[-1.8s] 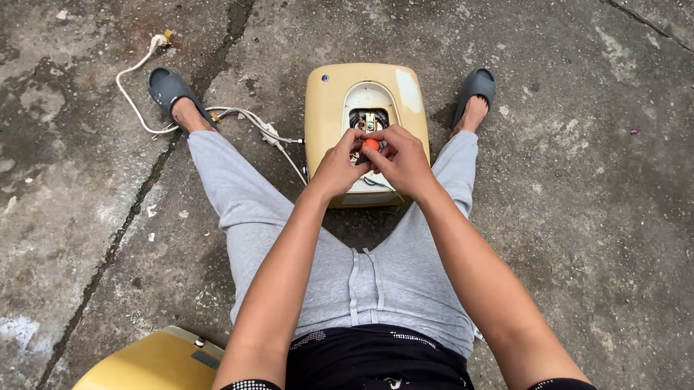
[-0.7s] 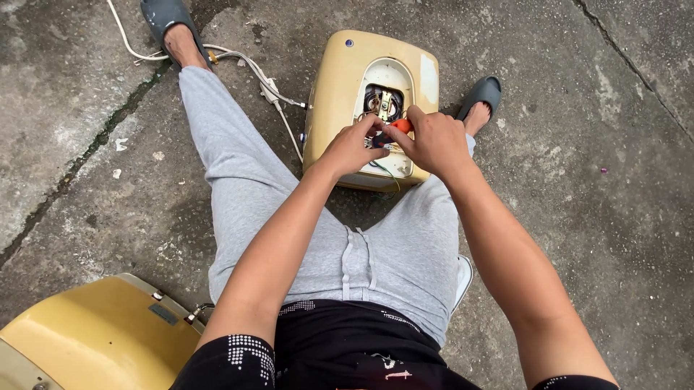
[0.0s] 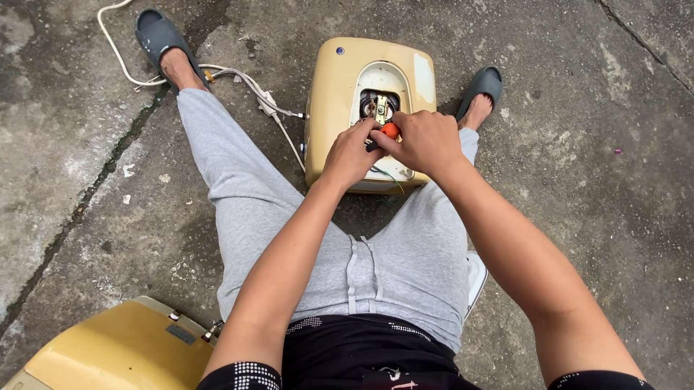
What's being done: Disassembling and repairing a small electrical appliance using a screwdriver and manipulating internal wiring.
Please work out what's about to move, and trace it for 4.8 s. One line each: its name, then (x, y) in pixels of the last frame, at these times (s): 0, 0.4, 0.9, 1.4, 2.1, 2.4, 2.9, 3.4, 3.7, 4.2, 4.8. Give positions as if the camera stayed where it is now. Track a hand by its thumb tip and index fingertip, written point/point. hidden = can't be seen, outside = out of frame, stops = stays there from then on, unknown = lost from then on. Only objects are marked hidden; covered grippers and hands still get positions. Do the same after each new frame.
orange and dark blue screwdriver: (381, 138) (382, 148) (376, 144) (359, 150) (367, 156) (370, 155) (373, 154) (367, 154) (369, 151) (374, 145) (385, 142)
left hand: (385, 152)/(380, 130) (396, 157)/(389, 116) (340, 154)/(336, 129) (382, 189)/(378, 168) (371, 198)/(368, 168) (365, 201)/(369, 168) (364, 200)/(369, 167) (363, 199)/(369, 166) (362, 200)/(367, 166) (359, 200)/(366, 165) (354, 201)/(364, 165)
right hand: (381, 136)/(405, 137) (387, 133)/(412, 137) (376, 129)/(405, 139) (368, 161)/(385, 150) (368, 151)/(386, 142) (376, 166)/(378, 134) (379, 162)/(383, 138) (372, 161)/(377, 145) (374, 131)/(391, 145) (380, 131)/(392, 131) (396, 122)/(405, 139)

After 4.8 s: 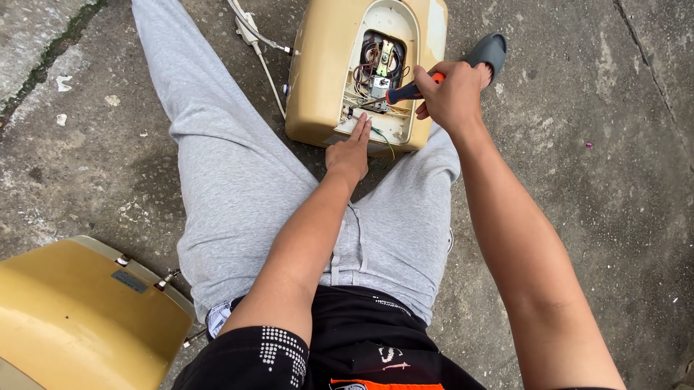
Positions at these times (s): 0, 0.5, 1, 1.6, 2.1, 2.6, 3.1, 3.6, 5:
orange and dark blue screwdriver: (400, 94) (407, 98) (394, 91) (383, 73) (377, 85) (399, 78) (401, 84) (408, 86) (408, 88)
left hand: (349, 159)/(364, 120) (347, 159)/(363, 120) (359, 156)/(363, 124) (390, 95)/(373, 84) (383, 106)/(379, 84) (399, 100)/(392, 86) (405, 102)/(398, 83) (410, 99)/(406, 72) (408, 98)/(399, 82)
right hand: (417, 71)/(423, 93) (431, 75)/(433, 98) (404, 82)/(406, 73) (383, 71)/(390, 76) (378, 84)/(390, 85) (399, 77)/(405, 65) (408, 86)/(413, 68) (412, 90)/(416, 65) (404, 89)/(412, 82)

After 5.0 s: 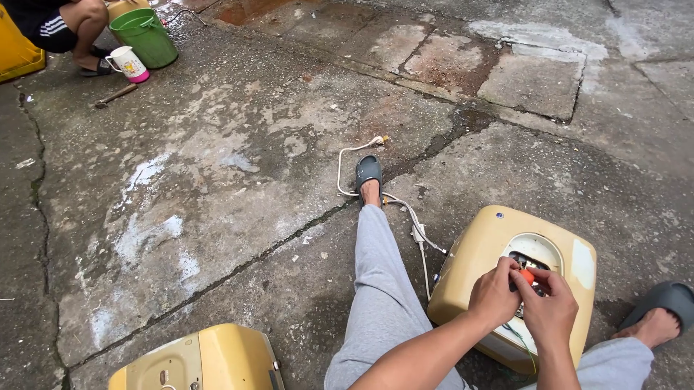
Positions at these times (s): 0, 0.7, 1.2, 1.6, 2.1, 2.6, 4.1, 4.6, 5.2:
orange and dark blue screwdriver: (523, 278) (515, 277) (520, 275) (512, 280) (524, 260) (523, 260) (509, 284) (515, 282) (535, 267)
left hand: (522, 286)/(514, 273) (522, 288)/(507, 271) (513, 283)/(509, 286) (513, 294)/(507, 288) (462, 305)/(465, 303) (458, 296)/(464, 300) (451, 290)/(454, 292) (448, 311)/(451, 312) (518, 339)/(518, 339)
right hand: (518, 278)/(528, 276) (527, 279)/(526, 266) (517, 276)/(528, 276) (512, 286)/(516, 267) (518, 253)/(538, 258) (522, 284)/(520, 267) (517, 301)/(508, 284) (526, 301)/(513, 271) (547, 273)/(542, 257)

